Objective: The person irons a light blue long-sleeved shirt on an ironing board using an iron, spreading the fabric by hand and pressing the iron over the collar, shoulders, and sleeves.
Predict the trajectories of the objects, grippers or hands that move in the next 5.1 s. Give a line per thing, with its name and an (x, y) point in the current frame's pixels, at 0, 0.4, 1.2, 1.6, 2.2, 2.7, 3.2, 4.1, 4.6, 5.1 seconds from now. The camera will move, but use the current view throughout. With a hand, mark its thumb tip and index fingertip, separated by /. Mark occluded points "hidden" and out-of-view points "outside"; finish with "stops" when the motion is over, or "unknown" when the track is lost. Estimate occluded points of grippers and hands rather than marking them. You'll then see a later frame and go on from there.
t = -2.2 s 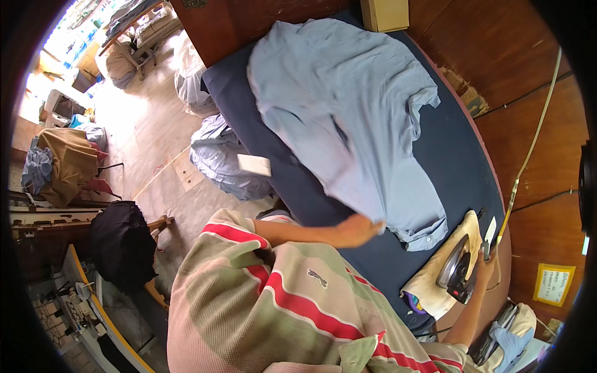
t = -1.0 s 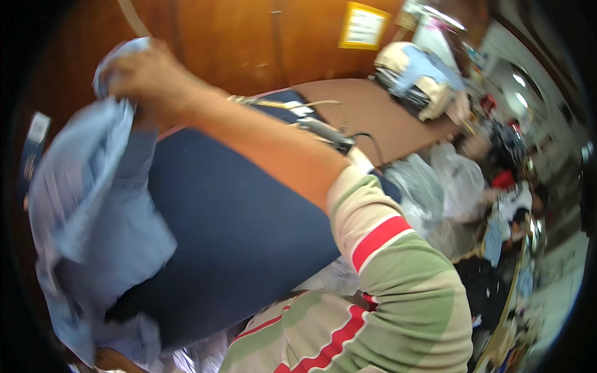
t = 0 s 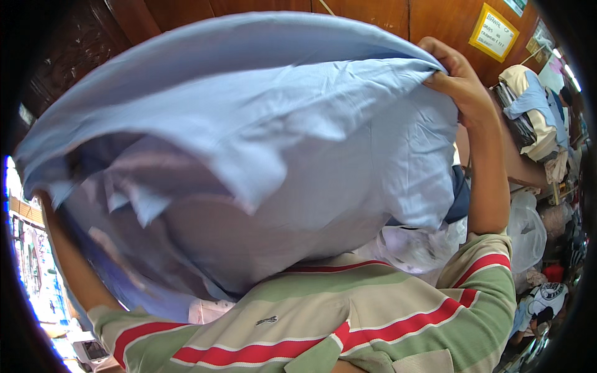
light blue long-sleeved shirt: (257, 149) (246, 163) (259, 154) (254, 155) (243, 169) (243, 168) (241, 168) (258, 166) (259, 160) (258, 160)
left hand: (39, 144)/(34, 138) (195, 108)/(189, 101) (220, 88)/(225, 73) (229, 182)/(220, 172) (180, 214)/(182, 220) (154, 230)/(154, 231) (208, 153)/(203, 145) (254, 99)/(248, 100) (276, 112)/(278, 108) (281, 112)/(281, 109)
right hand: (410, 78)/(407, 66) (321, 108)/(325, 95) (375, 142)/(373, 124) (375, 135)/(370, 125) (318, 194)/(320, 190) (300, 219)/(303, 217) (362, 128)/(361, 123) (363, 121)/(369, 119) (370, 170)/(372, 169) (338, 122)/(342, 110)

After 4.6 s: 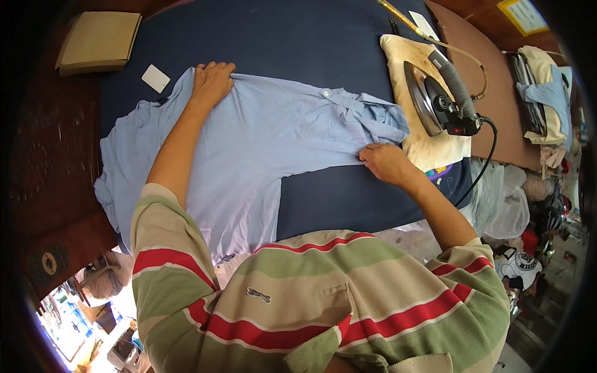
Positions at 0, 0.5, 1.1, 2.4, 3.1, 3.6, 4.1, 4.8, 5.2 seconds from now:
light blue long-sleeved shirt: (215, 163) (213, 161) (213, 167) (192, 165) (170, 160) (201, 164) (200, 156) (195, 165) (196, 161)
left hand: (226, 80)/(229, 73) (234, 79)/(233, 74) (231, 76)/(229, 69) (191, 70)/(191, 65) (215, 89)/(209, 77) (226, 81)/(228, 71) (262, 91)/(257, 73) (314, 110)/(307, 84) (309, 96)/(303, 73)
right hand: (361, 160)/(364, 156) (318, 90)/(323, 73) (357, 158)/(356, 158) (314, 111)/(308, 86) (325, 103)/(317, 80) (317, 110)/(311, 86) (320, 113)/(309, 91) (359, 161)/(356, 160) (324, 115)/(320, 107)

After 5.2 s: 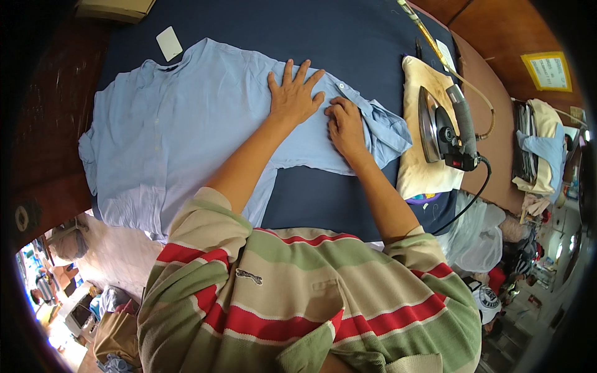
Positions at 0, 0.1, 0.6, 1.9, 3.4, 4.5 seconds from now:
light blue long-sleeved shirt: (191, 135) (190, 134) (187, 136) (186, 145) (189, 151) (192, 136)
left hand: (321, 96)/(321, 72) (321, 91)/(320, 66) (321, 82)/(317, 57) (285, 164)/(286, 161) (276, 158)/(280, 148) (273, 162)/(278, 155)
right hand: (332, 119)/(330, 110) (327, 124)/(331, 109) (342, 168)/(348, 146) (326, 69)/(332, 70) (369, 168)/(370, 163) (338, 125)/(339, 103)

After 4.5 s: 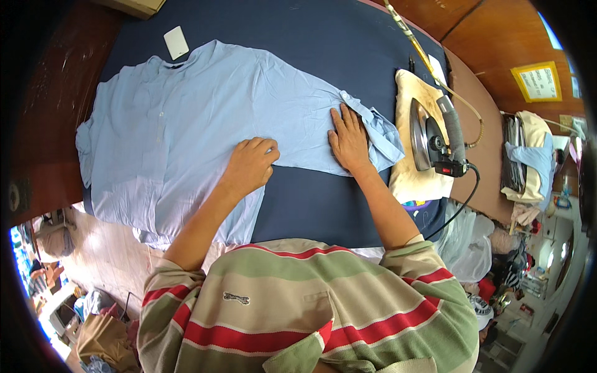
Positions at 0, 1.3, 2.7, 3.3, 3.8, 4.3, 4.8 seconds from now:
light blue long-sleeved shirt: (191, 135) (199, 135) (212, 135) (205, 134) (202, 134) (201, 133) (186, 135)
steam iron with grey handle: (436, 140) (294, 133) (330, 132) (330, 117) (298, 118) (285, 85) (338, 143)
left hand: (269, 165)/(275, 158) (260, 64)/(263, 44) (283, 67)/(279, 59) (274, 63)/(267, 57) (261, 60)/(256, 53) (251, 48)/(250, 43) (260, 177)/(263, 169)
right hand: (332, 133)/(334, 112) (293, 111)/(308, 89) (335, 88)/(353, 97) (328, 79)/(345, 87) (288, 89)/(310, 88) (270, 51)/(292, 49) (331, 111)/(346, 107)

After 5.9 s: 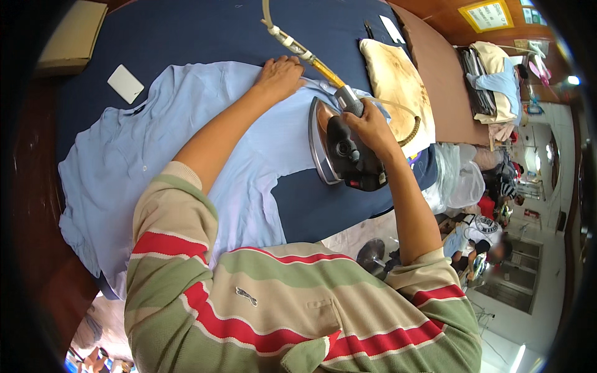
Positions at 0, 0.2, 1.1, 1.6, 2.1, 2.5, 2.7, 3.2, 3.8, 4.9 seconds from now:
light blue long-sleeved shirt: (187, 149) (207, 161) (192, 163) (193, 165) (189, 164) (184, 167) (184, 167) (183, 178) (171, 185) (154, 192)
steam iron with grey handle: (343, 145) (340, 134) (321, 113) (311, 103) (291, 111) (331, 119) (329, 118) (340, 157) (342, 192) (416, 116)
left hand: (302, 78)/(296, 70) (298, 71)/(293, 67) (236, 66)/(229, 63) (219, 69)/(209, 68) (216, 67)/(207, 67) (323, 178)/(326, 165) (357, 185)/(357, 165) (372, 172)/(363, 152) (266, 182)/(264, 176) (195, 216)/(191, 216)
right hand: (340, 117)/(349, 112) (335, 102)/(344, 101) (309, 81)/(321, 79) (291, 64)/(306, 68) (270, 78)/(283, 66) (316, 85)/(323, 71) (306, 84)/(314, 69) (299, 130)/(293, 110) (308, 155)/(299, 133) (414, 77)/(417, 65)

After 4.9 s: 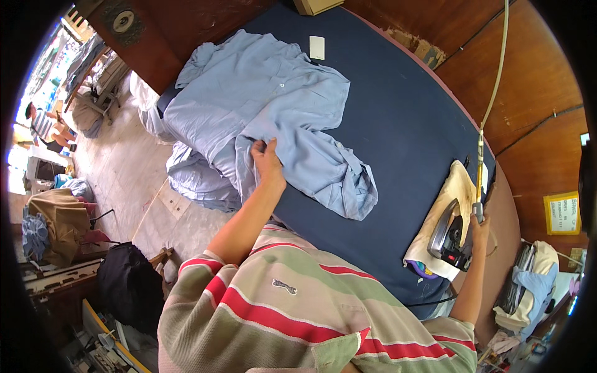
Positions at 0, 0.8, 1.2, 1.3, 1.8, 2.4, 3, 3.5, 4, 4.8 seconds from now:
light blue long-sleeved shirt: (257, 117) (294, 119) (301, 118) (304, 124) (302, 121) (306, 79) (280, 98) (328, 39) outside (308, 147)
left hand: (272, 139)/(268, 139) (296, 98)/(298, 85) (251, 45)/(249, 34) (251, 51)/(249, 41) (253, 48)/(256, 57) outside/(185, 2) outside outside outside (210, 94)/(212, 94)
right hand: (475, 215)/(483, 210) (343, 188)/(359, 176) (205, 131)/(209, 121) (209, 137)/(217, 136) (202, 137)/(206, 120) (365, 128)/(379, 123) (223, 151)/(238, 130) (476, 104)/(469, 97) (572, 172)/(570, 153) (364, 186)/(365, 175)

